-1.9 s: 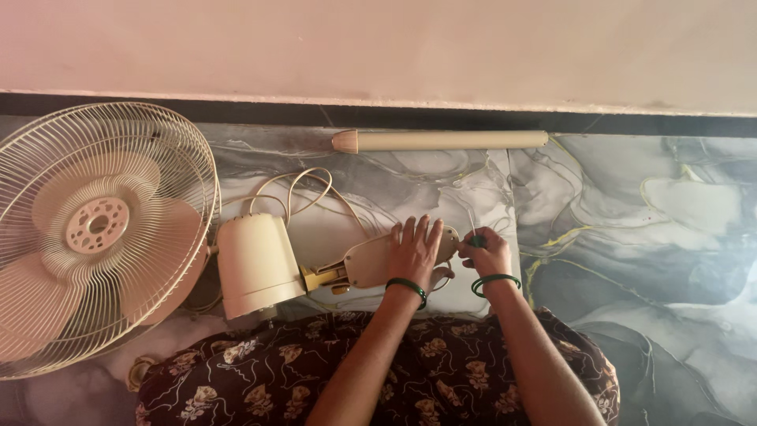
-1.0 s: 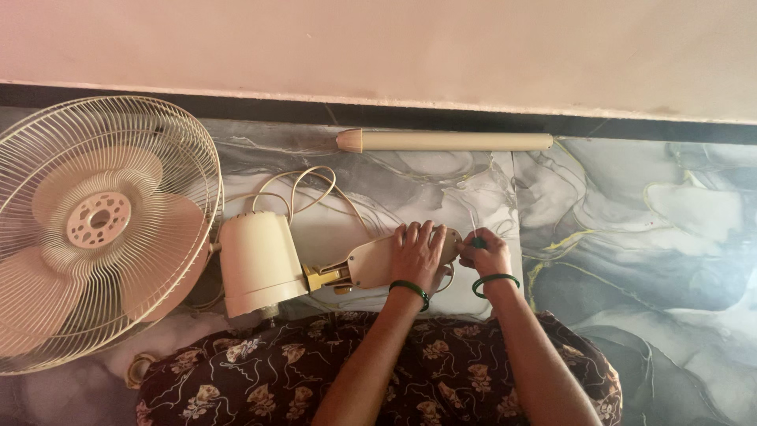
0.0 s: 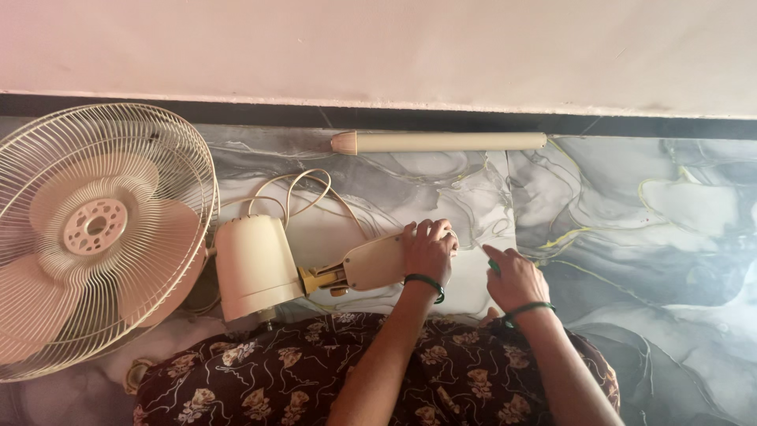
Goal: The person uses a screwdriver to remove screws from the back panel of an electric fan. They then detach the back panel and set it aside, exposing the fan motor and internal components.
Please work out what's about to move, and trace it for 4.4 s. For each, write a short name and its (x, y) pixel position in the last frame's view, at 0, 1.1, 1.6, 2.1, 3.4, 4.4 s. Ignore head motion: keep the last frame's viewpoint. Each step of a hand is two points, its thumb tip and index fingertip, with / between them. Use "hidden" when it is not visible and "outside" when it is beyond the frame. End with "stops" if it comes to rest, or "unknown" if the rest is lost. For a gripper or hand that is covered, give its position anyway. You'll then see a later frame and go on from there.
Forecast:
green-handled screwdriver: (493, 265) (477, 257) (481, 257) (475, 262) (479, 257) (480, 260)
right hand: (490, 269)/(484, 246) (485, 276)/(476, 262) (480, 251)/(477, 257) (484, 280)/(474, 262) (485, 278)/(474, 252) (480, 258)/(480, 257)

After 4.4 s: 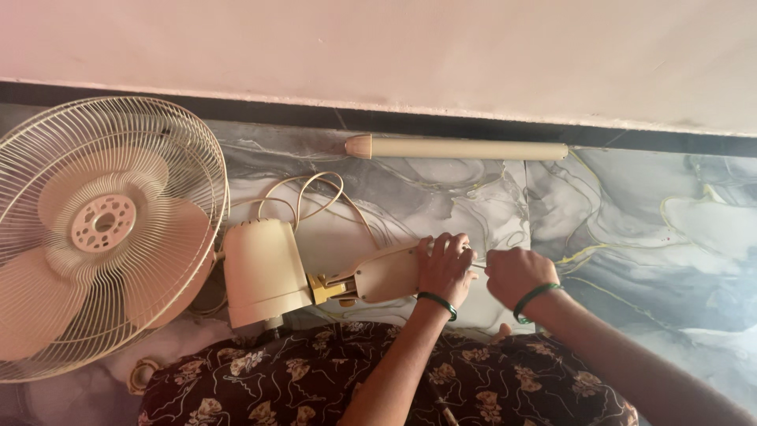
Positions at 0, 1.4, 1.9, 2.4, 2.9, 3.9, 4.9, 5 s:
right hand: (494, 270)/(493, 268) (506, 291)/(500, 277) (502, 297)/(493, 265) (500, 261)/(501, 266) (504, 294)/(495, 272) (499, 272)/(500, 270) (498, 272)/(499, 277) (499, 286)/(500, 273)

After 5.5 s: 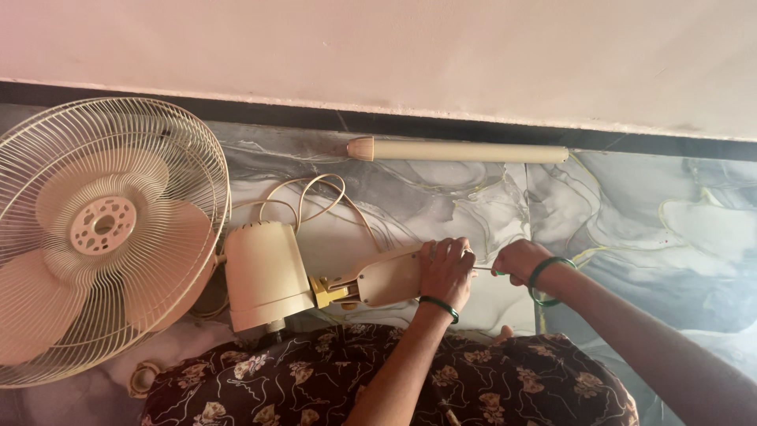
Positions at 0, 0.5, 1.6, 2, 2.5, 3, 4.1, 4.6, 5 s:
green-handled screwdriver: (498, 271) (492, 278) (490, 274) (498, 281) (498, 288) (493, 279) (492, 290) (490, 279) (496, 293)
right hand: (497, 267)/(497, 271) (498, 318)/(495, 280) (496, 297)/(493, 276) (506, 279)/(505, 275) (493, 278)/(480, 285) (507, 318)/(488, 273) (487, 285)/(484, 285) (498, 297)/(490, 276) (500, 285)/(482, 285)

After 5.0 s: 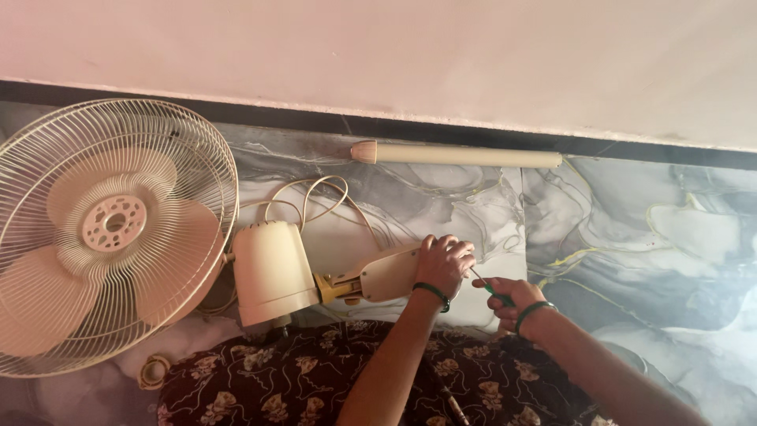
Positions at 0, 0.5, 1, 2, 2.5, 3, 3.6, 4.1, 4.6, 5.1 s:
green-handled screwdriver: (492, 290) (490, 277) (488, 274) (490, 272) (492, 290) (488, 275) (489, 296) (488, 279) (547, 269) (567, 302)
cream fan body with motor and control housing: (338, 282) (340, 283) (338, 284) (340, 281) (341, 277) (340, 279) (341, 280) (338, 284) (339, 280) (319, 353)
left hand: (468, 264)/(469, 266) (465, 267)/(469, 267) (466, 273)/(473, 255) (464, 265)/(474, 250) (468, 260)/(472, 258) (467, 270)/(473, 248) (465, 261)/(474, 244) (464, 270)/(474, 247) (480, 279)/(474, 251) outside
right hand: (496, 281)/(478, 282) (501, 295)/(486, 271) (487, 277)/(487, 275) (491, 281)/(484, 270) (490, 277)/(478, 279) (497, 290)/(489, 271) (485, 282)/(472, 287) (481, 276)/(477, 285) (537, 273)/(532, 258) (560, 262)/(568, 247)

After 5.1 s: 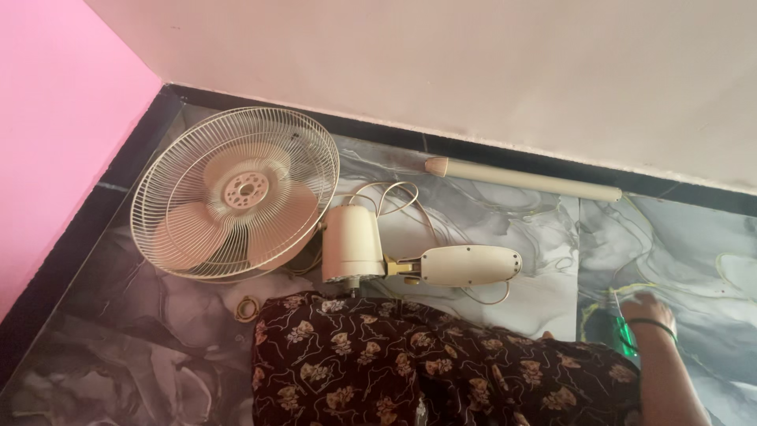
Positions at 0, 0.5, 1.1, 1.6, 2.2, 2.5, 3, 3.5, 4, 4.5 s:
green-handled screwdriver: (625, 331) (598, 318) stops
cream fan body with motor and control housing: (408, 262) (390, 261) (354, 253) (357, 241) (405, 250) (420, 257) (403, 243) (436, 256) (458, 242) (493, 230)
left hand: (591, 381)/(601, 370) (486, 342)/(502, 326) (346, 240)/(321, 239) (353, 227)/(325, 239) (360, 237)/(354, 242) (375, 249)/(362, 237) (376, 232)/(366, 221) (377, 235)/(372, 228) (393, 243)/(390, 224) (399, 235)/(400, 218)
right hand: (623, 297)/(634, 285) (446, 271)/(450, 255) (374, 260)/(381, 225) (428, 278)/(420, 241) (454, 301)/(446, 274) (467, 293)/(452, 277) (464, 290)/(452, 271) (513, 306)/(484, 269) (515, 278)/(488, 250) (571, 272)/(580, 234)

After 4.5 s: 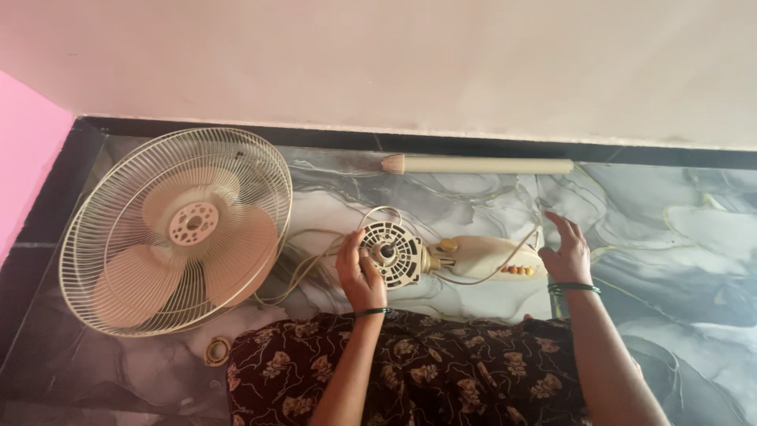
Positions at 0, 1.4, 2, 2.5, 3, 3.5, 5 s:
green-handled screwdriver: (556, 308) (556, 308) (556, 308) (556, 308) (556, 308) (594, 294) (371, 279)
left hand: (363, 250)/(361, 232) (361, 253)/(360, 234) (361, 253)/(360, 235) (361, 254)/(360, 237) (361, 255)/(359, 237) (379, 267)/(361, 235) (411, 295)/(368, 239)
right hand: (537, 252)/(539, 214) (518, 279)/(505, 231) (504, 278)/(503, 230) (499, 273)/(503, 232) (554, 248)/(552, 226) (576, 309)/(590, 283) (447, 272)/(438, 256)

